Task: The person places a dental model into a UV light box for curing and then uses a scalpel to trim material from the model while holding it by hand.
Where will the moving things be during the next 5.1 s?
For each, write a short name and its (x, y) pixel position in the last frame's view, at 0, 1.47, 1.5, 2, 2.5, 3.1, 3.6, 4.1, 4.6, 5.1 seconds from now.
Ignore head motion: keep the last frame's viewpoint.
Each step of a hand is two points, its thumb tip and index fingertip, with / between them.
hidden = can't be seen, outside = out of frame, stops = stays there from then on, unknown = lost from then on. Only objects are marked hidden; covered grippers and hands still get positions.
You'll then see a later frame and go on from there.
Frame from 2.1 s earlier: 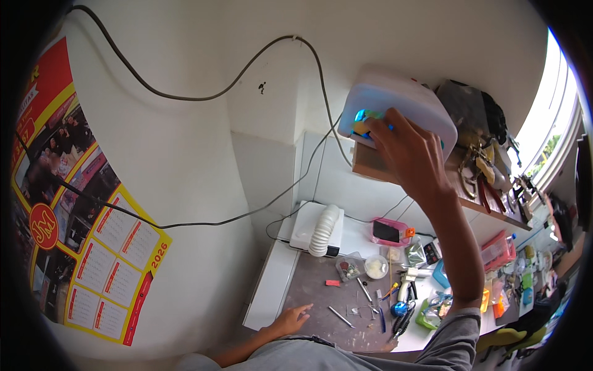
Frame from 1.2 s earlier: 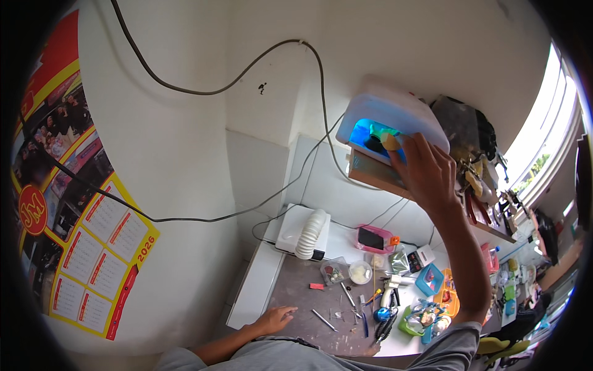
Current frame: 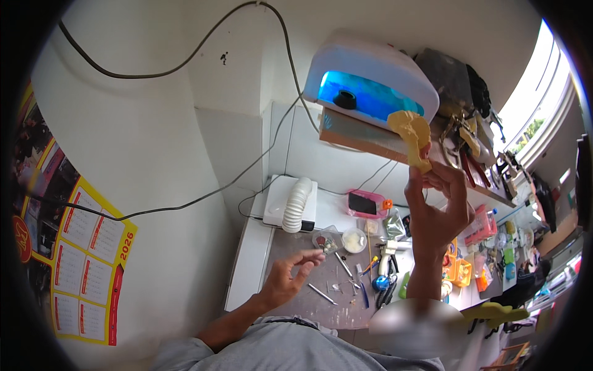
yellow dental model: (410, 136) (314, 251) (313, 251) (313, 262) (311, 281) (306, 283) (311, 282) (296, 285) (297, 281) (312, 290)
left hand: (313, 266)/(318, 252) (319, 262)/(307, 226) (320, 263)/(308, 227) (324, 272)/(302, 236) (325, 298)/(327, 274) (320, 297)/(324, 280) (309, 311)/(307, 267) (301, 280)/(305, 271) (304, 277)/(306, 268) (297, 264)/(308, 268)
right hand: (407, 173)/(427, 162) (328, 273)/(343, 253) (329, 274)/(344, 253) (331, 280)/(348, 258) (332, 284)/(339, 257) (327, 289)/(334, 264) (325, 287)/(331, 264) (312, 289)/(316, 268) (314, 285)/(319, 263) (327, 277)/(321, 258)

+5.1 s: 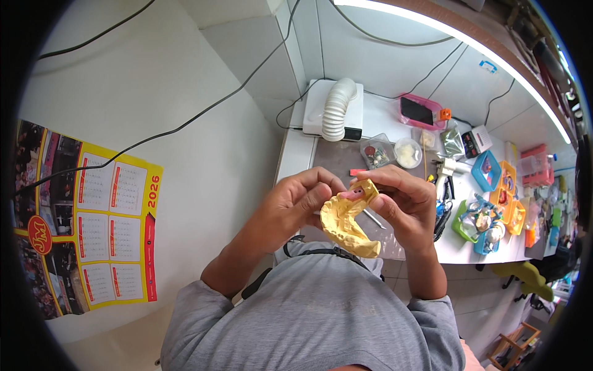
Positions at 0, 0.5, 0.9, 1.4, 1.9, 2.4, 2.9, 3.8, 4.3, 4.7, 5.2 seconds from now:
yellow dental model: (345, 221) (362, 214) (360, 207) (361, 207) (364, 205) (369, 205) (372, 201) (364, 193) (416, 12) outside outside
left hand: (323, 183)/(343, 189) (339, 223)/(342, 179) (341, 233)/(336, 194) (344, 239)/(339, 201) (348, 236)/(344, 203) (352, 236)/(344, 211) (355, 235)/(344, 202) (353, 223)/(334, 180) (335, 4)/outside (362, 2)/outside outside
right hand: (366, 203)/(359, 175) (388, 219)/(392, 184) (342, 242)/(354, 215) (345, 242)/(352, 218) (351, 237)/(355, 217) (353, 234)/(359, 222) (353, 234)/(363, 219) (358, 225)/(395, 174) (470, 38)/(441, 7) outside outside

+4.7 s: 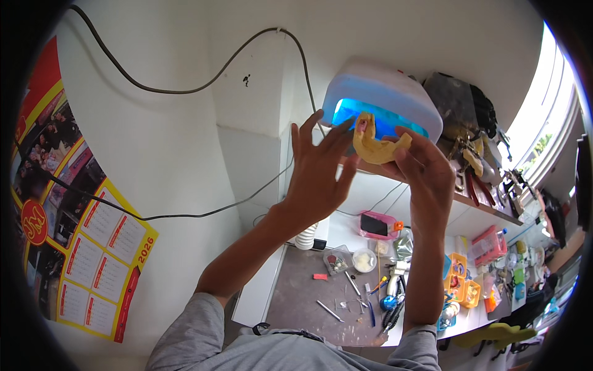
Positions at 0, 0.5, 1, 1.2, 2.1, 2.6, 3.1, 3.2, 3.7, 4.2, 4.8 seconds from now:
yellow dental model: (375, 146) (359, 117) (351, 113) stops
left hand: (350, 158)/(353, 131) (352, 149)/(348, 126) (351, 138)/(348, 123) (347, 135)/(344, 115) (342, 121)/(341, 114) (334, 127)/(329, 115) (330, 261)/(333, 254) (350, 299)/(357, 285) (310, 301)/(310, 280) (254, 304)/(244, 287) (240, 296)/(230, 285)
right hand: (397, 148)/(397, 130) (367, 127)/(381, 118) (368, 122)/(367, 108) (367, 121)/(364, 107) (356, 124)/(368, 115) (372, 126)/(379, 117) (362, 263)/(363, 251) (347, 279)/(339, 270) (317, 303)/(305, 295) (325, 328)/(324, 322) (325, 324)/(324, 326)

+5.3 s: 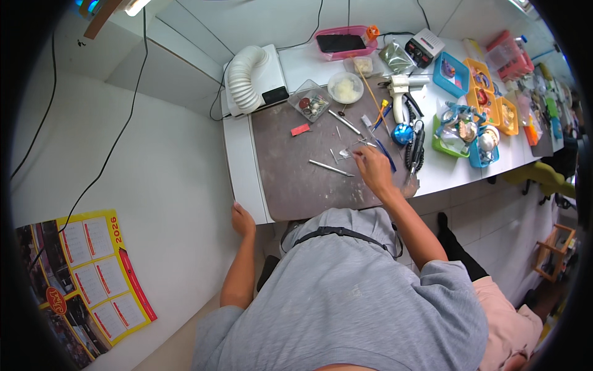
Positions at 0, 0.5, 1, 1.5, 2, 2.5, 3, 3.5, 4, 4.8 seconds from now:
right hand: (355, 156)/(357, 154) (338, 129)/(343, 131) (336, 146)/(339, 147) (338, 143)/(336, 141) (341, 145)/(339, 142) (339, 142)/(337, 135) (269, 49)/(248, 45) unknown

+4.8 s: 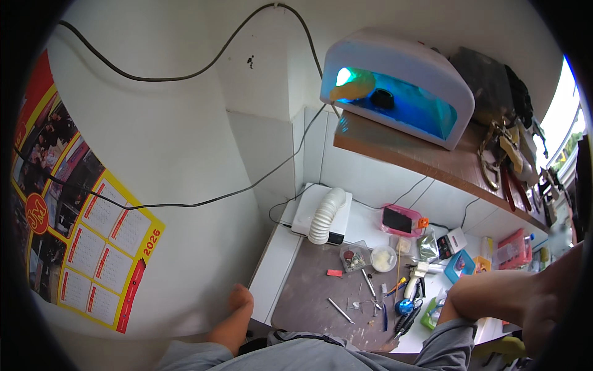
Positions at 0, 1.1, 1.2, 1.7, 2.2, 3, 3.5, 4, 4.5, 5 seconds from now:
yellow dental model: (353, 88) (353, 88) (353, 88) (353, 88) (353, 88) (353, 94) (360, 92) (363, 94) (373, 92) (385, 179)
left hand: (235, 285)/(240, 295) (243, 286)/(241, 292) (243, 286)/(241, 292) (244, 289)/(241, 294) (242, 286)/(239, 292) (237, 285)/(243, 297) (239, 285)/(245, 296) (240, 285)/(247, 296) (241, 284)/(246, 294) (259, 269)/(259, 262)
right hand: (568, 180)/(576, 170) (516, 162)/(526, 153) (513, 156)/(523, 147) (503, 137)/(511, 128) (478, 109)/(484, 94) (363, 109)/(363, 87) (371, 105)/(373, 92) (374, 106)/(372, 90) (396, 111)/(387, 92) (414, 194)/(413, 166)

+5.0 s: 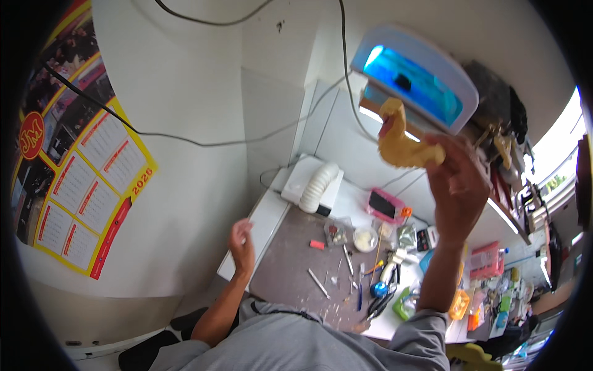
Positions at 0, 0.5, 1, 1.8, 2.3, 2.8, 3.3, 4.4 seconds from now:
yellow dental model: (400, 143) (336, 265) (325, 273) (342, 278) (348, 272) (349, 272) (348, 271) (352, 275)
left hand: (246, 229)/(246, 222) (323, 253)/(327, 237) (317, 265)/(316, 259) (328, 270)/(332, 259) (337, 287)/(336, 267) (335, 290)/(337, 267) (335, 292)/(337, 269) (340, 293)/(340, 269)
right hand: (421, 164)/(424, 138) (349, 272)/(348, 258) (326, 292)/(334, 276) (360, 275)/(353, 265) (344, 286)/(351, 279) (342, 288)/(351, 280) (340, 287)/(349, 281) (347, 291)/(353, 284)

